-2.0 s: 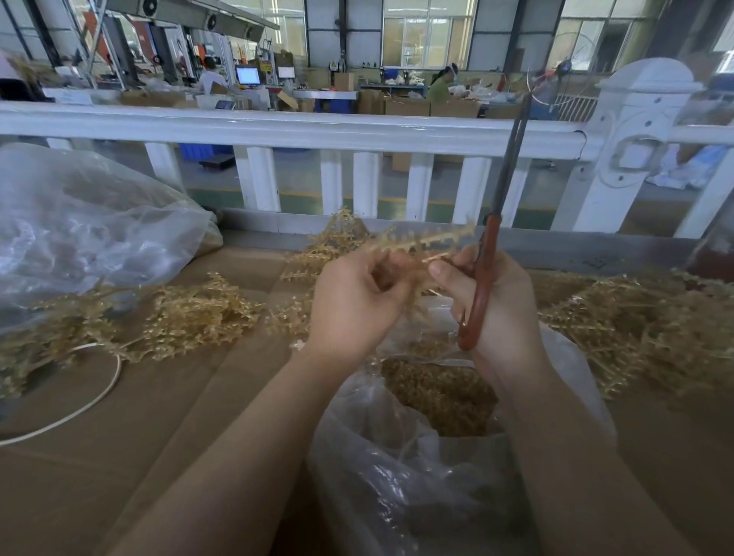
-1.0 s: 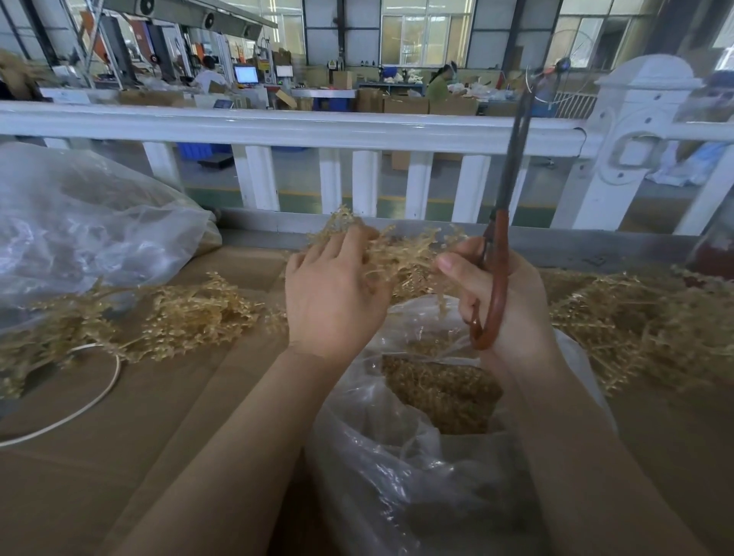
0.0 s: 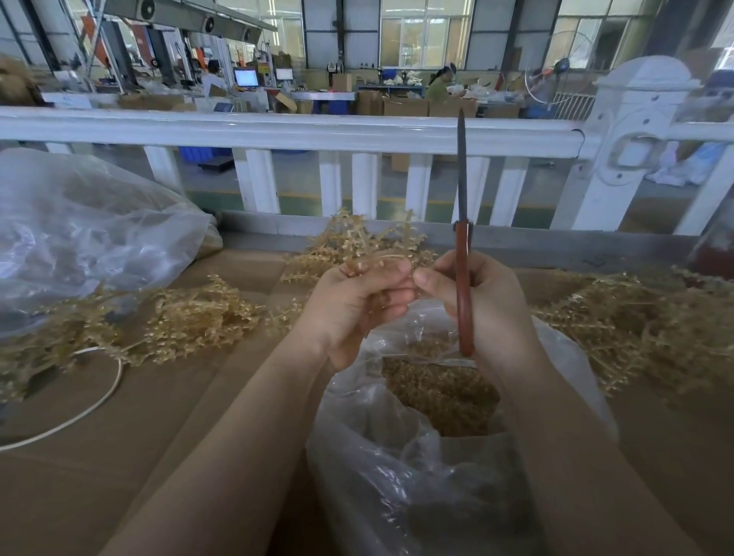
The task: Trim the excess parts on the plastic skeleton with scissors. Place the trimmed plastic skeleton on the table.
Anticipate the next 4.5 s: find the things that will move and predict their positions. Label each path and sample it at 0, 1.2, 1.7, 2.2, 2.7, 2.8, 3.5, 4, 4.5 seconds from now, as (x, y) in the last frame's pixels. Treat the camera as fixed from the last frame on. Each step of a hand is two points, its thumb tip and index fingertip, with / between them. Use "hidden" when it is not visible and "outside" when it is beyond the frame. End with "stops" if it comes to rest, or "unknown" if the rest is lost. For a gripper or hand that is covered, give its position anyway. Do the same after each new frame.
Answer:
red-handled scissors: (463, 229) (451, 262) (424, 290) stops
golden plastic branch skeleton: (384, 250) (355, 243) (346, 242) (343, 240) (338, 239) (337, 239) (357, 243) stops
left hand: (411, 267)/(415, 270) (383, 264)/(382, 257) (378, 269)/(378, 262) (382, 272)/(378, 265) (375, 272)/(373, 264) (371, 271)/(371, 263) (380, 282)/(382, 272) (385, 278)/(383, 271) (387, 279)/(379, 273)
right hand: (410, 269)/(431, 271) (413, 285)/(430, 281) (401, 327)/(426, 305) (400, 328)/(428, 312) (399, 330)/(427, 314) (397, 331)/(429, 313) (401, 327)/(430, 304) (400, 327)/(434, 317) (398, 324)/(438, 314)

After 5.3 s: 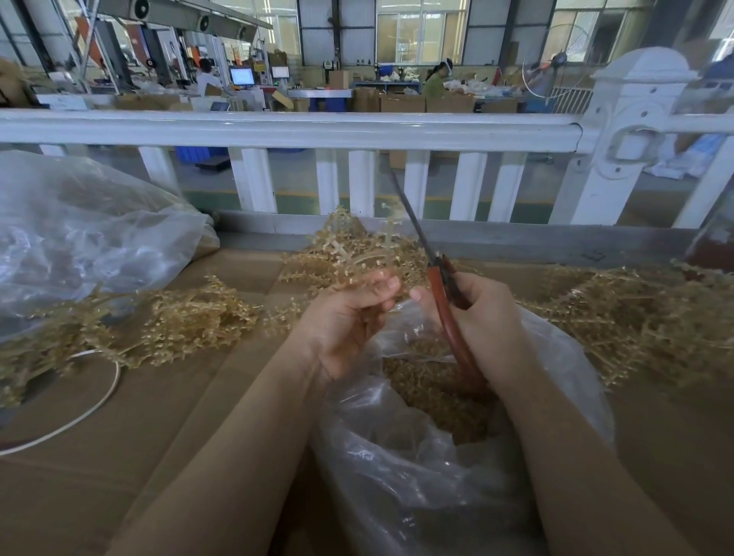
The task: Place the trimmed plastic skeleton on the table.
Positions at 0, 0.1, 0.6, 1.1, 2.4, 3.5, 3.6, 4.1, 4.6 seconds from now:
red-handled scissors: (436, 265) (436, 262) (452, 252) (461, 250) (429, 278) (423, 285) stops
golden plastic branch skeleton: (369, 254) (377, 260) (388, 257) (389, 266) (371, 281) stops
left hand: (402, 288)/(400, 277) (407, 294)/(406, 284) (405, 275)/(378, 248) (372, 276)/(372, 273) (380, 257)/(381, 262) (381, 264)/(386, 268) (383, 269)/(386, 274) (371, 259)/(385, 259) (371, 263)/(384, 264)
right hand: (408, 292)/(418, 306) (409, 291)/(415, 306) (422, 287)/(424, 288) (427, 283)/(428, 288) (393, 307)/(417, 289) (394, 316)/(425, 302) (392, 317)/(423, 302) (393, 318)/(431, 312) (394, 316)/(428, 303)

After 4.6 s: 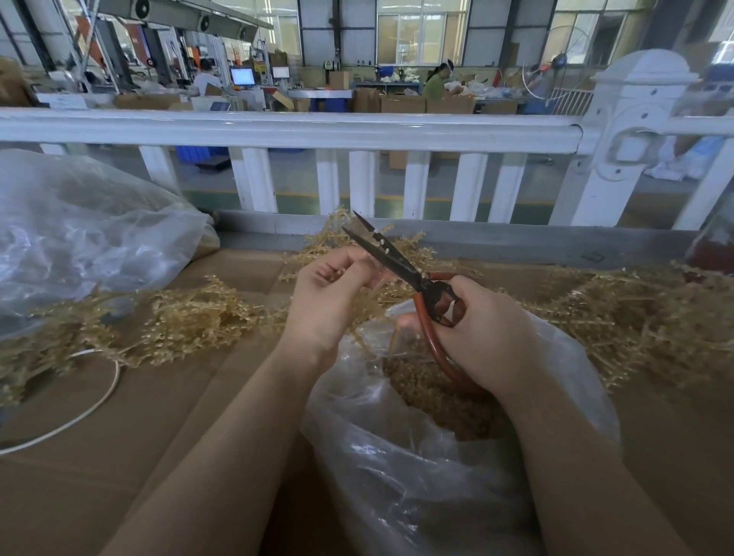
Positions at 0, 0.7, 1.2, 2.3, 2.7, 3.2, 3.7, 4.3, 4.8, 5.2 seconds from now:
red-handled scissors: (425, 285) (425, 289) (425, 288) (430, 276) (422, 275) (494, 240) (481, 243) (445, 257) stops
golden plastic branch skeleton: (372, 287) (372, 289) (375, 288) (378, 290) (389, 289) (415, 263) (409, 264) (377, 242) (381, 255) (384, 254)
left hand: (372, 263)/(385, 264) (365, 259)/(379, 259) (374, 265)/(390, 268) (374, 267)/(384, 274) (402, 272)/(402, 264) (431, 306)/(431, 297) (422, 291)/(432, 296) (385, 263)/(396, 260) (399, 269)/(413, 273) (406, 277)/(410, 276)
right hand: (396, 317)/(428, 303) (395, 318)/(422, 303) (396, 319)/(424, 307) (402, 300)/(428, 305) (402, 311)/(407, 312) (450, 265)/(438, 278) (439, 271)/(442, 279) (412, 284)/(420, 290) (415, 296)/(419, 303) (410, 287)/(418, 298)

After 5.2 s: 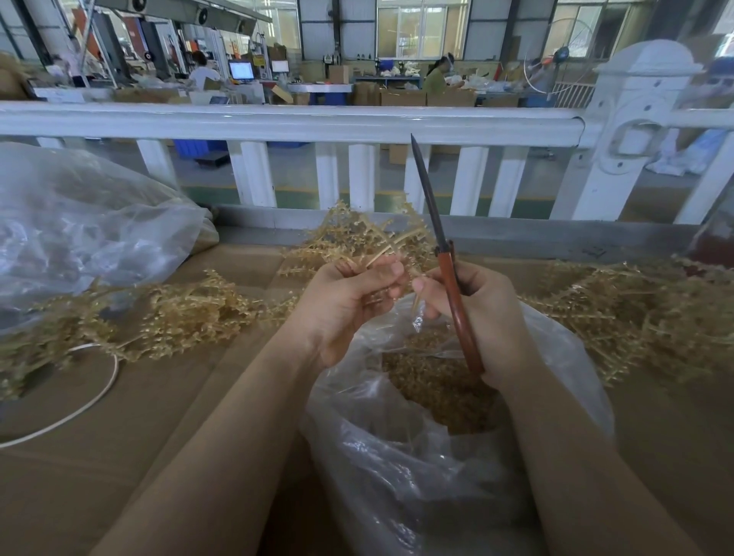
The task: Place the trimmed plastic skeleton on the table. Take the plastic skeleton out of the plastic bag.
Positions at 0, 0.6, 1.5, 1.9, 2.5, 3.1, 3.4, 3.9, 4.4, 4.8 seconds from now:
red-handled scissors: (444, 250) (438, 252) (424, 279) (422, 281) (422, 281) (425, 281) (425, 281) (425, 282) (429, 263) (430, 264)
golden plastic branch skeleton: (383, 248) (379, 248) (347, 244) (346, 246) (349, 243) (347, 248) (348, 247) (351, 247) (378, 257) (380, 259)
left hand: (405, 271)/(409, 270) (406, 276)/(404, 266) (376, 259)/(382, 260) (375, 263)/(383, 263) (362, 247)/(372, 252) (368, 263)/(377, 263) (369, 256)/(380, 254) (370, 255)/(379, 252) (394, 274)/(396, 271) (390, 264)/(391, 262)
right hand: (410, 280)/(418, 292) (404, 284)/(411, 293) (393, 303)/(425, 285) (395, 307)/(429, 296) (396, 304)/(432, 301) (396, 304)/(436, 293) (400, 301)/(437, 299) (398, 302)/(438, 304) (405, 287)/(418, 299) (405, 291)/(415, 292)

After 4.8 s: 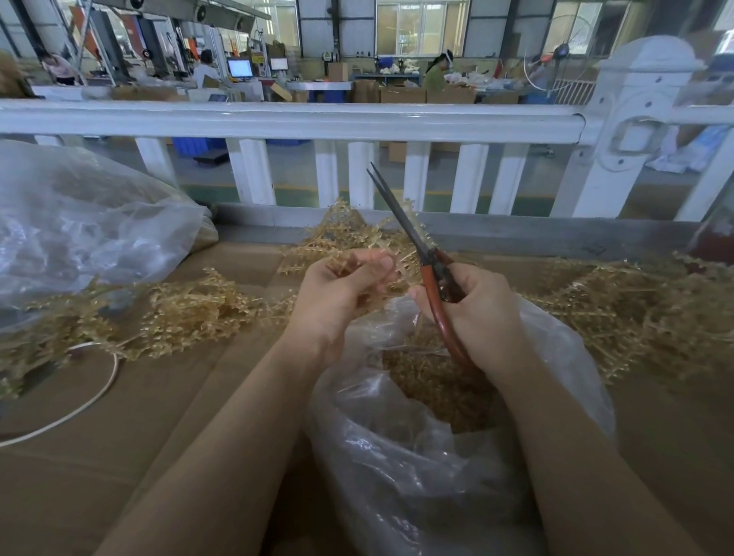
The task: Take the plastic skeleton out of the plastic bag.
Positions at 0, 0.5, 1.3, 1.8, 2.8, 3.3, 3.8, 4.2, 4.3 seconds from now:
red-handled scissors: (430, 261) (423, 274) stops
golden plastic branch skeleton: (381, 257) (369, 262) (367, 263) (367, 264) (365, 272) stops
left hand: (391, 262)/(391, 260) (371, 259)/(371, 261) (372, 265)/(374, 267) (373, 266)/(377, 264) (360, 252)/(367, 254) (368, 260)/(377, 250) (371, 252)/(385, 254) stops
right hand: (406, 288)/(415, 290) (392, 302)/(429, 288) (398, 302)/(434, 298) (397, 300)/(433, 296) (397, 303)/(430, 294) (396, 300)/(435, 289) (396, 301)/(435, 298) stops

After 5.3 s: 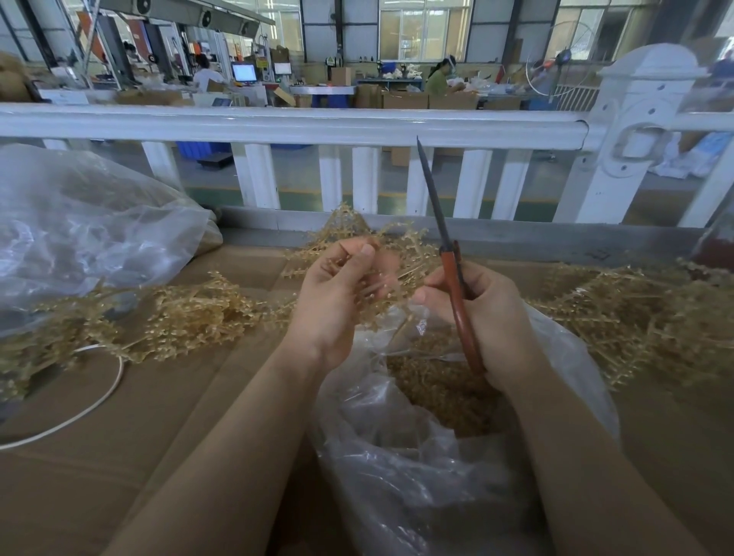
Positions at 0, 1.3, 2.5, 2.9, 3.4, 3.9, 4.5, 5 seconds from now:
red-handled scissors: (448, 249) (461, 243) (420, 282) (419, 281) (417, 282) (421, 281) stops
golden plastic branch skeleton: (392, 280) (384, 253) (351, 243) stops
left hand: (372, 249)/(378, 250) (397, 266)/(404, 266) (364, 252)/(368, 248) (364, 252)/(370, 243) (362, 251)/(366, 241) (365, 257)/(374, 244) (369, 258)/(373, 248) (373, 261)/(375, 252)
right hand: (408, 296)/(422, 289) (424, 271)/(428, 277) (388, 314)/(419, 291) (392, 313)/(425, 303) (391, 315)/(430, 314) (393, 311)/(433, 306) (396, 311)/(434, 306) (393, 309)/(440, 314)

